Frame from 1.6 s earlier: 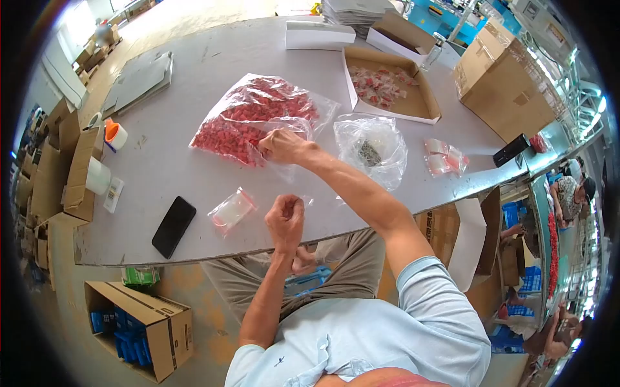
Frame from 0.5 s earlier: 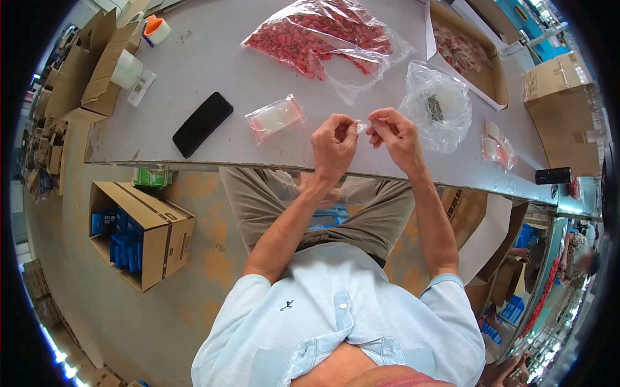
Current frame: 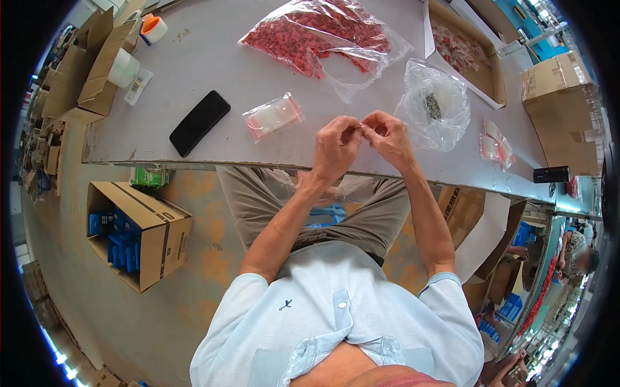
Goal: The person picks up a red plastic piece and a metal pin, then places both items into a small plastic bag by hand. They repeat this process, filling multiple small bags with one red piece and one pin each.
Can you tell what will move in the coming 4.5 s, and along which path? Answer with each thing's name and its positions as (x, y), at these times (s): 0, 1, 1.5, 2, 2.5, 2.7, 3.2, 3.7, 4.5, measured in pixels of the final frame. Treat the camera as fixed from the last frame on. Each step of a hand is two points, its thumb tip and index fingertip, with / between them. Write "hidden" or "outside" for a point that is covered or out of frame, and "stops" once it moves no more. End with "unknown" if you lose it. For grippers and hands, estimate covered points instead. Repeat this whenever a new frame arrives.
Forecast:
small clear zip bag: (361, 129) (368, 129) (370, 129) (362, 134) (365, 136) (366, 137) (367, 138) (365, 143) (364, 143)
small red plastic pieces: hidden hidden (369, 136) (357, 142) (361, 145) stops
right hand: (361, 127)/(363, 126) (375, 128)/(373, 128) (384, 125)/(382, 123) (375, 128)/(373, 127) (371, 132)/(370, 130) (372, 132)/(371, 130) (372, 131)/(371, 130) (371, 135)/(370, 135) (372, 140)/(373, 136)

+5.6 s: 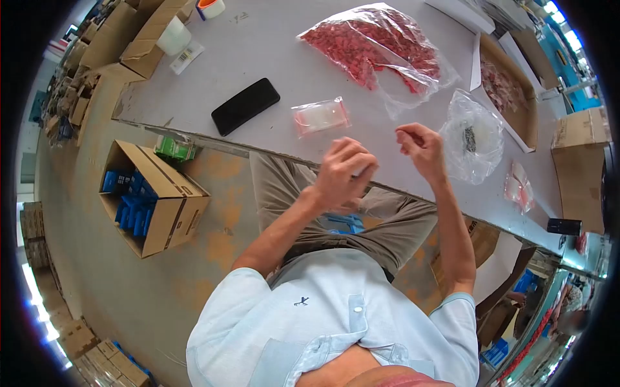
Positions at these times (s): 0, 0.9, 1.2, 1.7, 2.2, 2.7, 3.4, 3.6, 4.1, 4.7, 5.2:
small clear zip bag: hidden (337, 111) (340, 110) (351, 103) (348, 107) (355, 100) (392, 149) (398, 153) (397, 143) (400, 149) (401, 152)
left hand: (374, 166)/(374, 162) (331, 135)/(329, 128) (331, 138)/(330, 127) (333, 138)/(332, 124) (342, 143)/(339, 114) (342, 143)/(340, 114) (379, 149)/(381, 144) (385, 155)/(387, 150) (384, 148)/(379, 149) (398, 150)/(393, 148) (393, 149)/(393, 148)
right hand: (400, 133)/(396, 131) (338, 116)/(346, 115) (341, 111)/(345, 112) (359, 99)/(356, 97) (354, 103)/(350, 102) (364, 98)/(362, 96) (399, 150)/(399, 147) (403, 156)/(404, 153) (401, 152)/(408, 149) (406, 147)/(401, 147) (424, 140)/(438, 129)

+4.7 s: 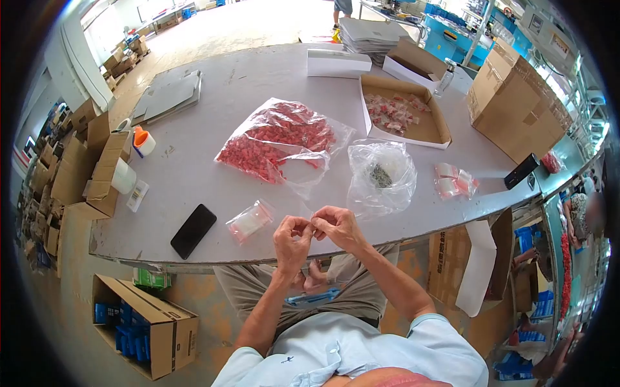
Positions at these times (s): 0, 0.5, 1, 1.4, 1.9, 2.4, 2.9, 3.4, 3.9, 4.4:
right hand: (315, 218)/(313, 220) (324, 206)/(330, 192) (319, 225)/(320, 223) (317, 227)/(321, 223) (318, 225)/(317, 227) (326, 229)/(328, 229) (320, 227)/(322, 227) (380, 168)/(378, 165) (379, 176)/(380, 175) (377, 174)/(380, 175)

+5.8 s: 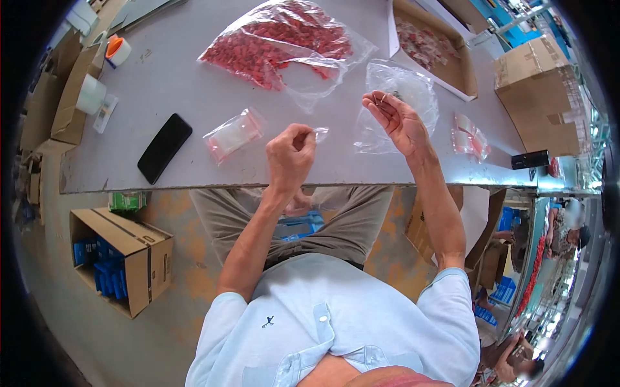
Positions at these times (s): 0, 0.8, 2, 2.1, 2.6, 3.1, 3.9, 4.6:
small clear zip bag: (321, 134) (320, 120) (325, 120) (325, 120) (324, 121) (288, 119) (300, 121) (295, 115)
thin metal pins: (382, 99) (323, 117) (327, 115) (326, 115) hidden hidden hidden hidden
left hand: (310, 134)/(310, 132) (312, 118)/(311, 117) (317, 119)/(317, 119) (316, 120)/(317, 119) (315, 119)/(315, 120) (276, 118)/(277, 118) (292, 123)/(290, 120) (288, 119)/(288, 118)
right hand: (387, 96)/(376, 93) (328, 118)/(319, 111) (336, 117)/(322, 106) (335, 118)/(322, 107) (337, 108)/(327, 99) (348, 99)/(349, 94) (314, 124)/(312, 117) (293, 79)/(279, 71)

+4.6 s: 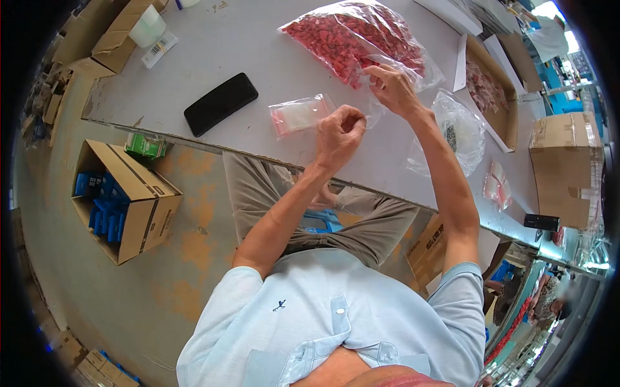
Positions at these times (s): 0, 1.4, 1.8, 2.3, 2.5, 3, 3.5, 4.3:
small clear zip bag: (371, 118) (369, 122) (369, 119) (373, 125) (374, 128) (379, 136) (381, 143) (382, 144)
small red plastic piece: hidden (369, 118) (368, 116) (370, 123) (371, 128) (375, 140) (375, 148) (376, 148)
small red plastic piece: hidden (378, 92) (380, 91) (382, 111) (383, 120) (384, 144) (383, 151) (384, 154)
left hand: (363, 119)/(363, 119) (364, 119)/(364, 117) (362, 117)/(362, 118) (367, 122)/(367, 119) (369, 125)/(369, 121) (368, 124)/(368, 125) (380, 136)/(380, 131) (379, 135)/(379, 132)
right hand: (373, 83)/(363, 70) (384, 112)/(384, 108) (381, 93)/(382, 86) (375, 115)/(377, 108) (373, 126)/(377, 119) (386, 133)/(387, 131) (390, 138)/(388, 136) (393, 137)/(391, 136)

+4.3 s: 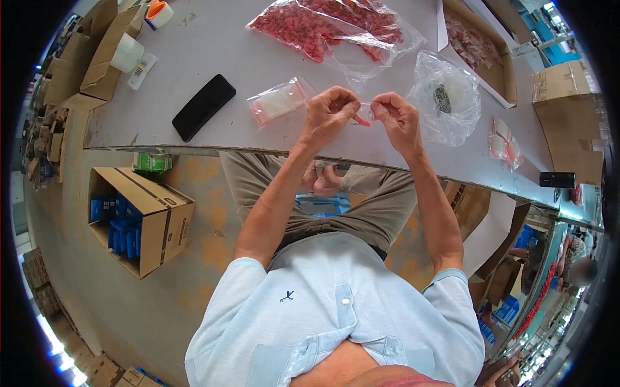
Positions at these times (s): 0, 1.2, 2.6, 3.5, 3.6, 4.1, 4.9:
small clear zip bag: hidden hidden (347, 104) (362, 108) (363, 109) (362, 115) (367, 125)
left hand: (358, 105)/(357, 102) (351, 126)/(348, 122) (337, 108)/(339, 100) (363, 120)/(357, 120) (363, 122)/(359, 121) (359, 121)/(358, 119) (362, 126)/(363, 123)
right hand: (373, 105)/(371, 104) (410, 90)/(402, 86) (355, 102)/(355, 94) (364, 114)/(362, 114) (367, 114)/(362, 114) (367, 121)/(371, 120) (373, 126)/(375, 124)

